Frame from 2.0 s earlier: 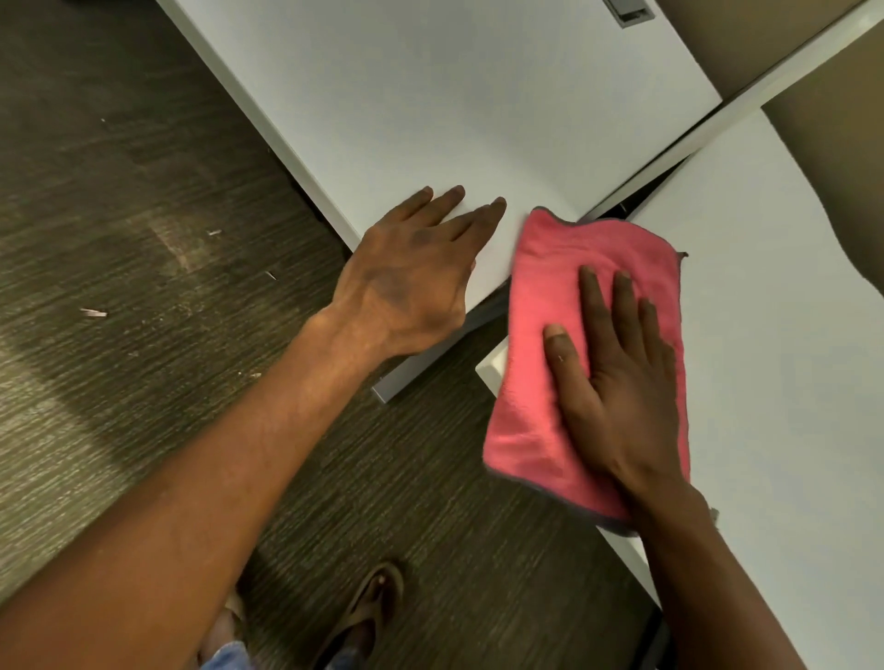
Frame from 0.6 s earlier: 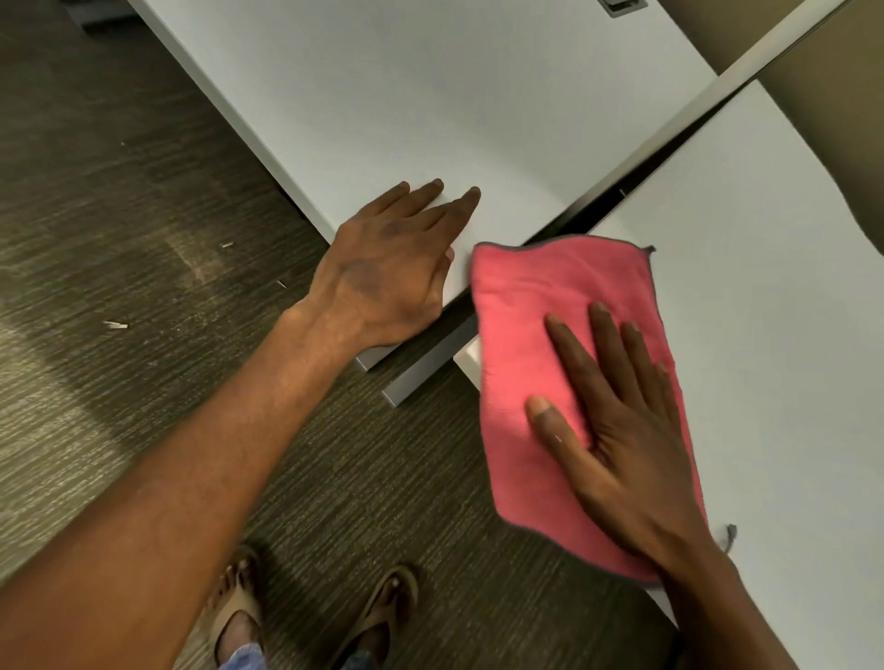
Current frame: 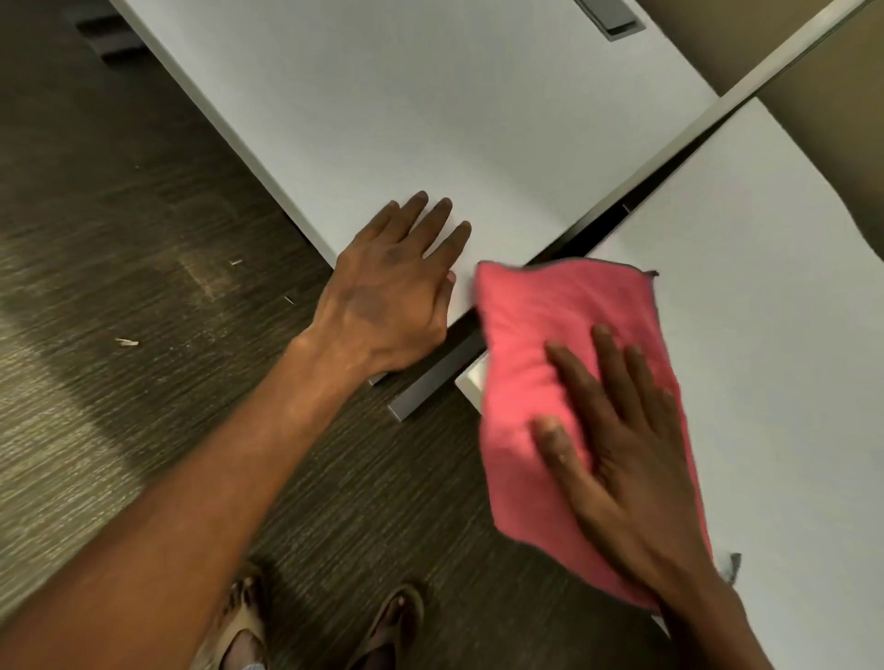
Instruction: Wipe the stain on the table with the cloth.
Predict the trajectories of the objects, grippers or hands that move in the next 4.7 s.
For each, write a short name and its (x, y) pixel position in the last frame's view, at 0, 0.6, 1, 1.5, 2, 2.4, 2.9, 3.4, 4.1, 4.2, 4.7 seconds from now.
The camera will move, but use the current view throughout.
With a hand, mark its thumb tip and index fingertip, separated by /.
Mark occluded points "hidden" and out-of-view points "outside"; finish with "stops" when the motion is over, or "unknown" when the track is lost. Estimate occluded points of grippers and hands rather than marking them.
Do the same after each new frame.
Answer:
pink cloth with grey trim: (583, 421) (575, 417) (558, 397) (541, 394) (532, 414) (578, 371) (595, 372) (558, 381) (540, 393) (539, 393) (506, 397)
right hand: (542, 423)/(556, 341) (548, 396)/(546, 328) (481, 384)/(476, 330) (469, 364)/(464, 343) (462, 398)/(459, 349) (515, 323)/(512, 293) (544, 333)/(561, 276) (474, 415)/(492, 331) (435, 383)/(444, 342) (429, 386)/(434, 349) (434, 368)/(429, 351)

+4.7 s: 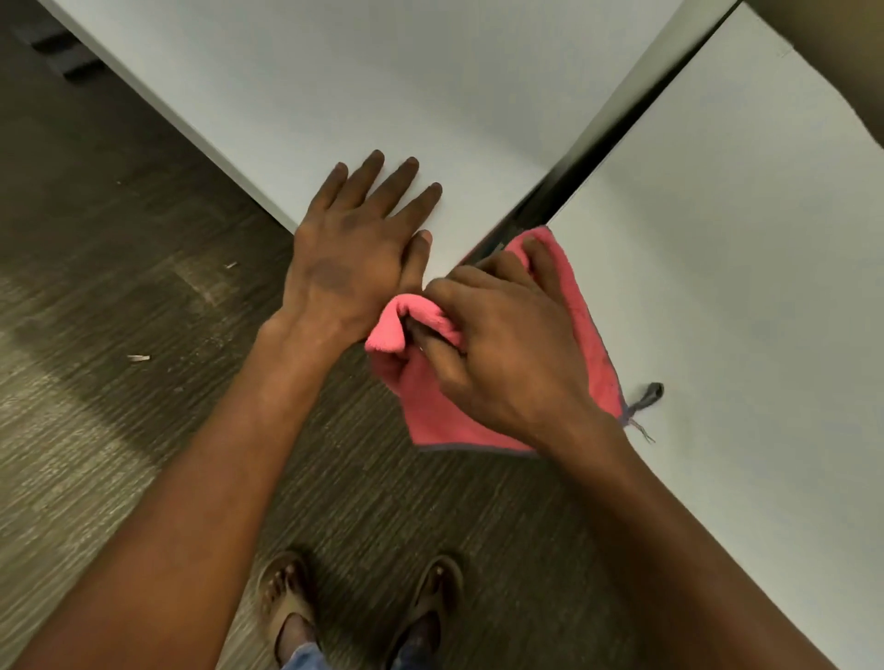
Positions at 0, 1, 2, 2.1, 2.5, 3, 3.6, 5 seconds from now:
pink cloth with grey trim: (497, 352) (511, 360) (609, 410) (592, 387) (515, 312) (627, 404) (524, 338) (608, 354)
left hand: (420, 231)/(425, 181) (420, 232)/(425, 182) (419, 234)/(424, 184) (421, 235)/(424, 183) (444, 273)/(432, 184) (420, 236)/(424, 184) (417, 234)/(423, 189) (533, 234)/(478, 218)
right hand: (418, 331)/(413, 316) (428, 368)/(423, 346) (604, 511)/(540, 391) (587, 493)/(523, 362) (430, 358)/(425, 243) (558, 453)/(588, 343) (420, 335)/(426, 331) (532, 446)/(522, 333)

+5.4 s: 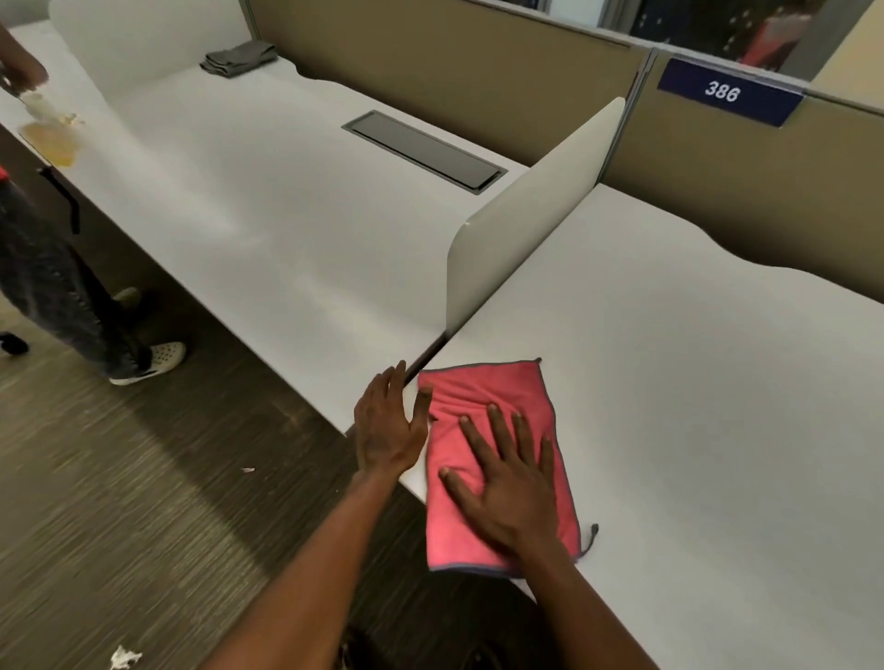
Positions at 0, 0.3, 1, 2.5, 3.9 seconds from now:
pink cloth with grey trim: (495, 467) (549, 468) (606, 451) (564, 450) (515, 398)
left hand: (425, 391)/(400, 368) (448, 403)/(427, 374) (469, 419)/(462, 384) (461, 414)/(459, 384) (504, 369)/(498, 332)
right hand: (452, 466)/(473, 411) (507, 456)/(541, 415) (555, 434)/(593, 408) (510, 443)/(538, 401) (466, 395)/(501, 352)

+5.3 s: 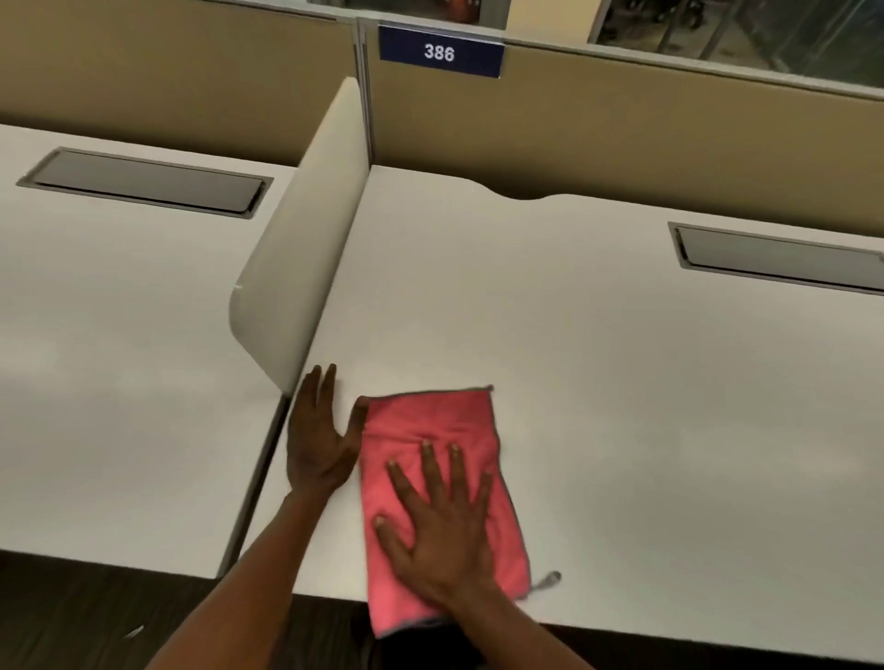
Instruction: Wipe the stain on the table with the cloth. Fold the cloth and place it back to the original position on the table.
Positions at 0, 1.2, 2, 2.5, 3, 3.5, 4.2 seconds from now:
pink cloth with grey trim: (437, 504) (468, 501) (466, 501) (468, 501) (470, 501) (474, 498) (462, 478)
left hand: (360, 401)/(331, 367) (396, 454)/(382, 431) (411, 478)/(407, 452) (407, 488)/(416, 462) (406, 487)/(413, 461) (401, 484)/(411, 461) (400, 456)/(408, 440)
right hand: (382, 518)/(397, 458) (462, 481)/(511, 436) (499, 490)/(539, 449) (531, 481)/(540, 472) (529, 482)/(524, 493) (530, 481)/(528, 465) (523, 465)/(509, 450)

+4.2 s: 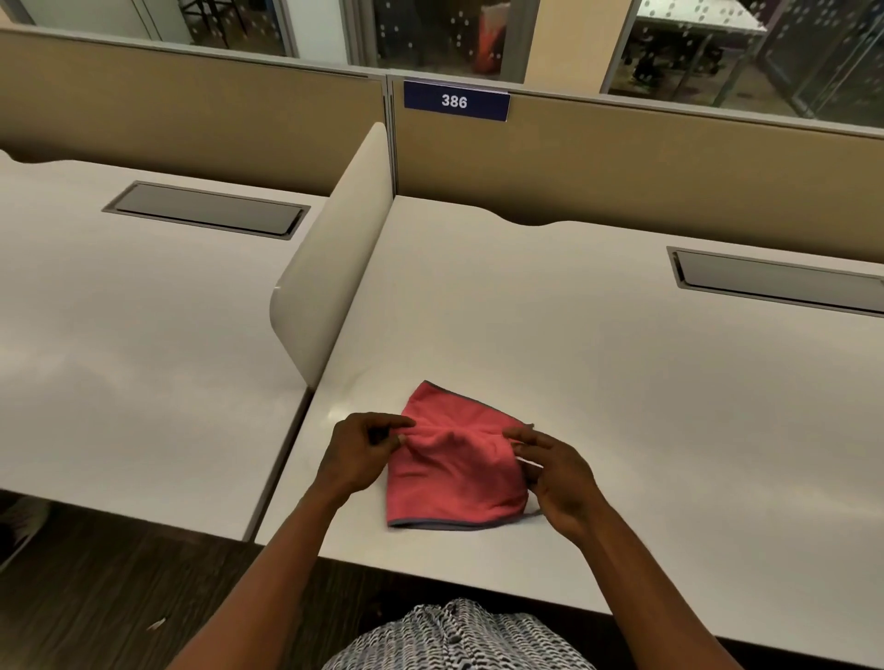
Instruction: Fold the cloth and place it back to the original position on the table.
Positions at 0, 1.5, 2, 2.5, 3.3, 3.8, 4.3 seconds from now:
pink cloth with grey trim: (457, 459) (478, 412) (503, 405) (505, 402) (474, 358) (455, 254) (440, 220)
left hand: (404, 437)/(411, 423) (405, 388)/(413, 377) (428, 381)/(426, 379) (436, 357)/(437, 364) (434, 362)/(407, 338) (412, 248)/(421, 236) (403, 223)/(409, 192)
right hand: (513, 450)/(501, 436) (535, 401)/(542, 370) (556, 384)/(566, 360) (538, 382)/(536, 347) (500, 316)/(498, 316) (489, 266)/(474, 250) (462, 238)/(464, 214)

